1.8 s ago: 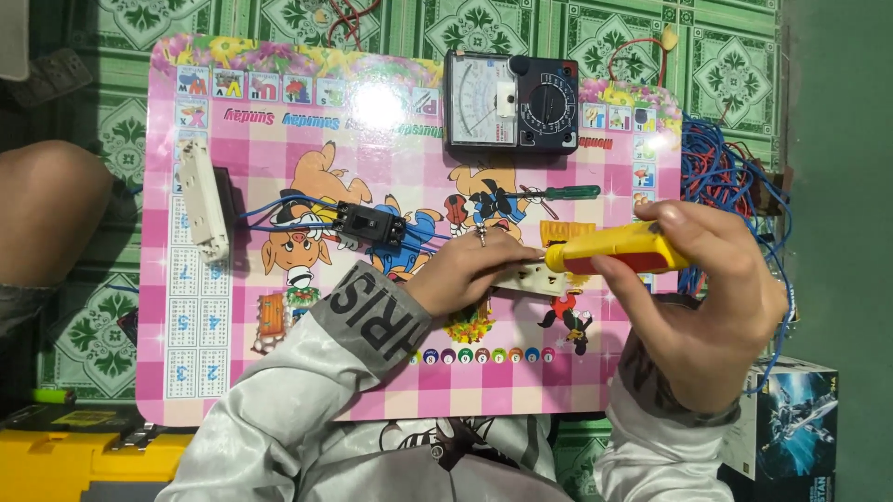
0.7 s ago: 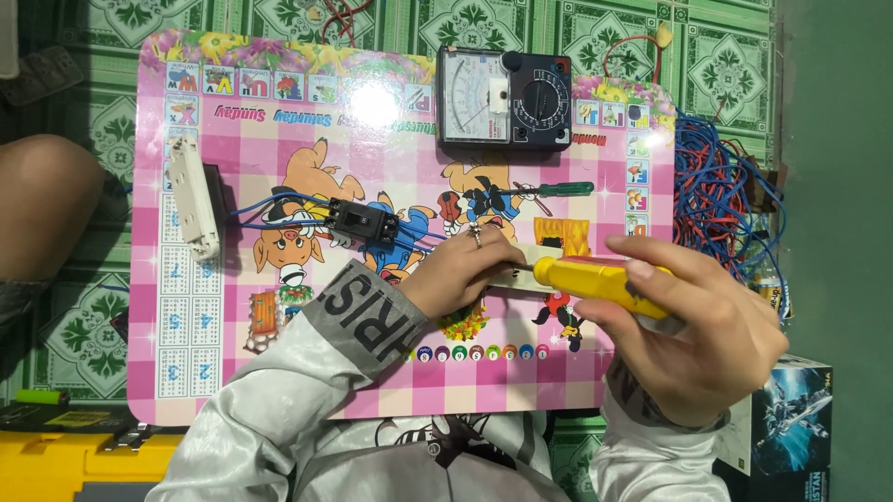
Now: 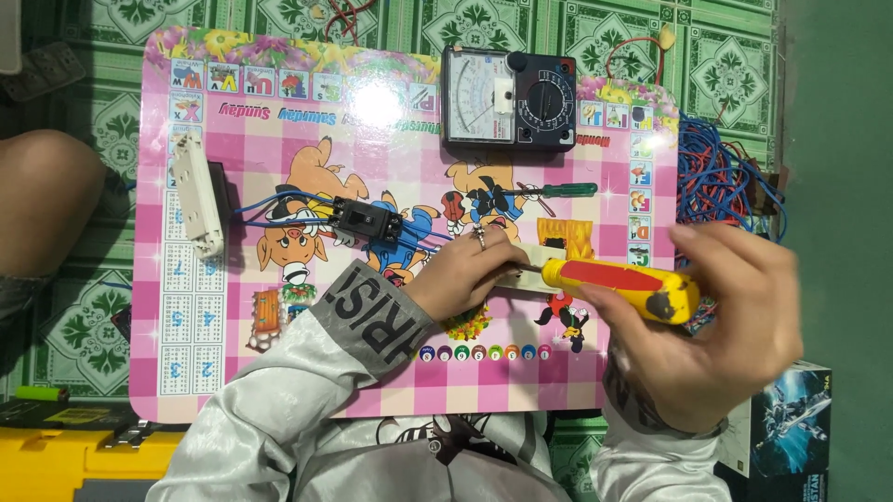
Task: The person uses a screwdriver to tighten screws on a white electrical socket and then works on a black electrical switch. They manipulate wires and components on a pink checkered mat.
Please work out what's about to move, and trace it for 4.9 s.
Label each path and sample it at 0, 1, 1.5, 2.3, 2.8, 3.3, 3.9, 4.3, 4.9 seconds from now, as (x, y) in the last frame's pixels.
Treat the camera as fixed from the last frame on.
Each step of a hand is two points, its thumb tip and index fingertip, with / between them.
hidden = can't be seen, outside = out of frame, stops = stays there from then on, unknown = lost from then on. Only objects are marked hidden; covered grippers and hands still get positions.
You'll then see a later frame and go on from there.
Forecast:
yellow and red screwdriver: (608, 284) (604, 273) (585, 301) (591, 298) (586, 312) (602, 304) (592, 310) (599, 308) (597, 316)
right hand: (577, 285)/(678, 235) (583, 296)/(653, 250) (561, 315)/(633, 280) (567, 321)/(646, 275) (549, 338)/(621, 291) (601, 315)/(645, 282) (554, 334)/(625, 295) (585, 333)/(642, 286) (567, 333)/(645, 296)

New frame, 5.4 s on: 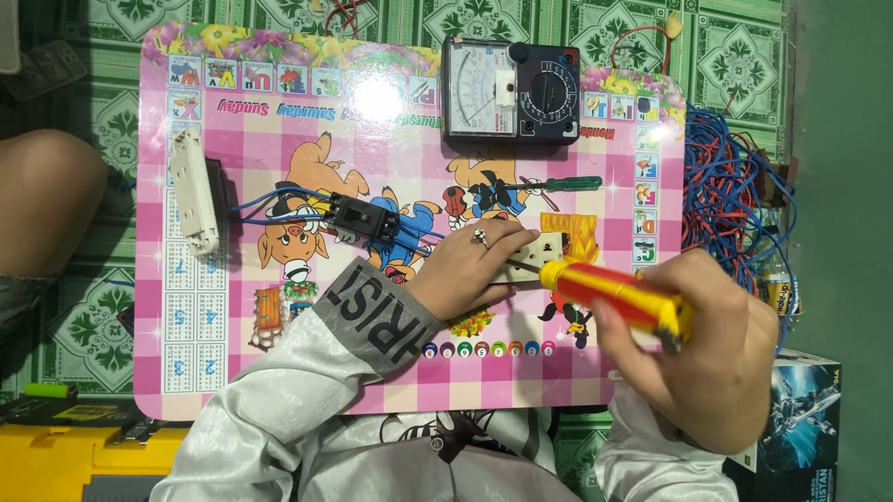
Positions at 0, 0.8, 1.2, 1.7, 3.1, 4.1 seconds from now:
right hand: (597, 306)/(658, 277) (606, 308)/(667, 265) (610, 333)/(670, 293) (617, 333)/(654, 294) (602, 331)/(653, 281) (609, 319)/(663, 284)

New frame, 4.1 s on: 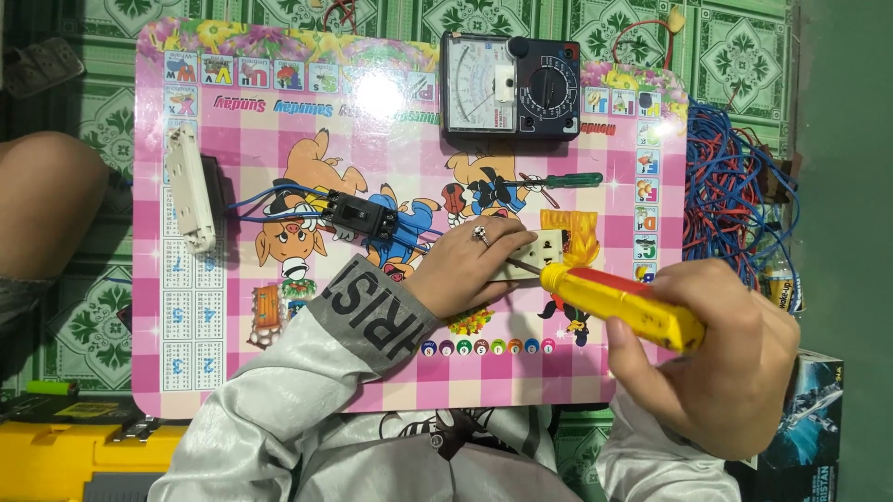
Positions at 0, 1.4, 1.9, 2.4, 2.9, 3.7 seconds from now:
right hand: (610, 317)/(666, 282) (614, 308)/(667, 280) (603, 323)/(651, 301) (599, 339)/(647, 304) (582, 329)/(640, 301) (592, 319)/(646, 289)

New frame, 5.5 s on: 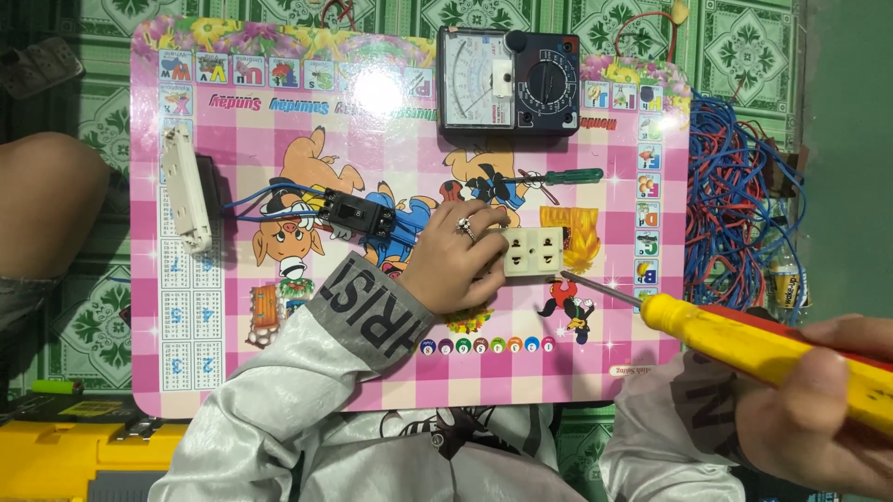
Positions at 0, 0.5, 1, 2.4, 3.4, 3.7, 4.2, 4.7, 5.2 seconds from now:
yellow and red screwdriver: (733, 343) (733, 342) (732, 345) (679, 272) (666, 269) (666, 269) (702, 251) (747, 230) (548, 304)
cream socket cover: (525, 251) (526, 251) (519, 251) (526, 245) (503, 244) (502, 246) (639, 166) (579, 155) (579, 155)
black socket base with brass contacts: hidden hidden hidden hidden hidden hidden (520, 249) (500, 253) (500, 253)
black switch with blue wires: (359, 215) (359, 215) (359, 215) (359, 215) (359, 215) (359, 215) (359, 215) (371, 224) (381, 220)
left hand: (499, 254)/(498, 246) (512, 250)/(502, 246) (477, 200)/(478, 195) (509, 279)/(517, 218) (493, 274)/(505, 202) (496, 274)/(503, 202) (515, 284)/(512, 204) (394, 278)/(387, 201) (391, 241)/(389, 177)
right hand: (842, 344)/(813, 339) (809, 333)/(800, 329) (807, 341)/(806, 331) (650, 272)/(659, 255) (519, 281)/(532, 220) (526, 283)/(533, 222) (623, 190)/(668, 166) (739, 174)/(799, 104) (549, 299)/(579, 284)

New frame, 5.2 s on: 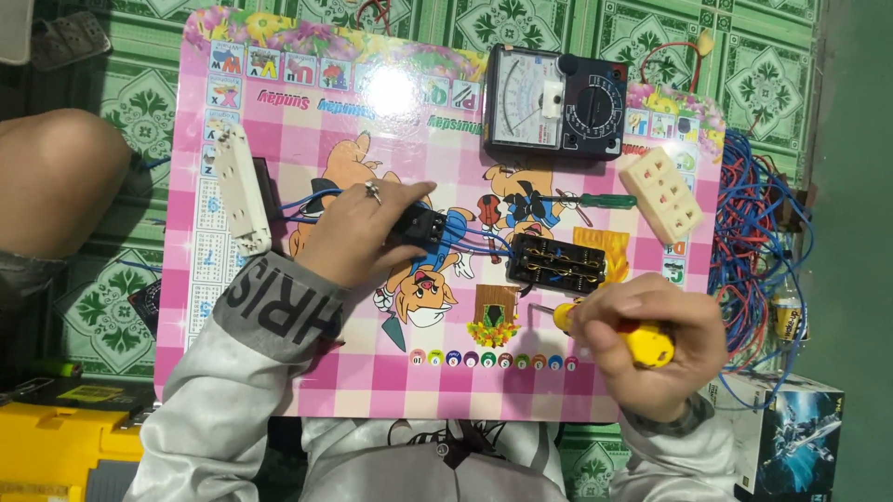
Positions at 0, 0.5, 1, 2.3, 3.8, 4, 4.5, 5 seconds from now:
yellow and red screwdriver: (614, 335) (615, 259) (557, 234) (519, 262) (517, 242) (525, 239) (530, 255) (503, 245)
black switch with blue wires: (416, 227) (443, 246) stops
white socket with black base: (247, 190) (280, 214) stops
left hand: (421, 248)/(428, 186) (447, 263)/(452, 213) stops
right hand: (600, 325)/(633, 313) (707, 242)/(680, 254) (612, 194)/(603, 219) (580, 276)/(540, 281) (518, 212)/(574, 192) (528, 244)/(590, 195) (543, 237)/(571, 219) (513, 271)/(524, 221)

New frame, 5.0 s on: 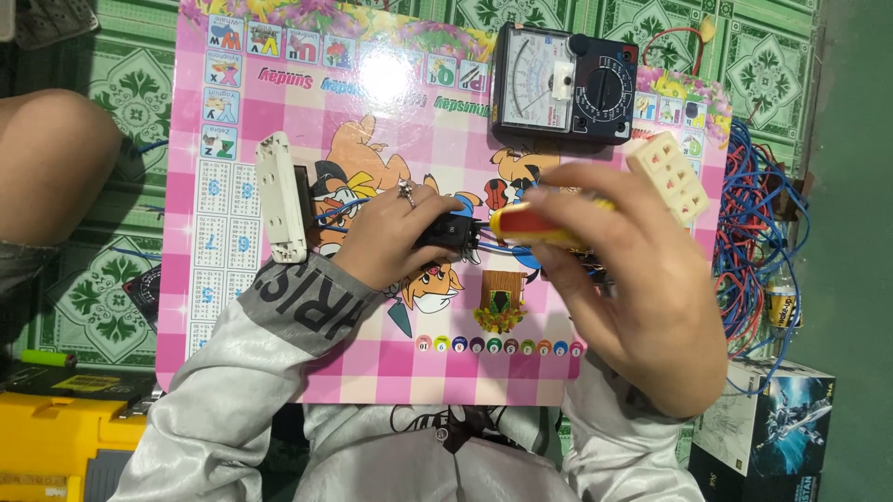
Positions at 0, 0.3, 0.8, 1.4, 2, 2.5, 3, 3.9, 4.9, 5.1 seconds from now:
yellow and red screwdriver: (537, 223) (541, 236) (561, 196) (573, 194) (564, 195) (540, 197) (553, 205) (548, 219) (548, 205) (552, 217)
black switch with blue wires: (446, 233) (449, 233) (458, 228) (493, 233) (493, 233) (493, 233) (493, 233) (493, 233) (493, 233) hidden
left hand: (456, 251)/(456, 206) (479, 247)/(488, 184) (487, 221)/(495, 211) (450, 90)/(496, 44) (451, 94)/(440, 74) (523, 228)/(535, 178) (544, 244)/(571, 165) (569, 239)/(540, 191) (525, 231)/(556, 178) (549, 223)/(541, 199)
right hand: (533, 254)/(545, 202) (550, 244)/(539, 200) (527, 199)/(583, 147) (574, 208)/(593, 139) (578, 210)/(594, 140) (567, 209)/(561, 145) (550, 222)/(549, 187) (538, 260)/(563, 185) (558, 218)/(555, 174) (535, 229)/(580, 170)

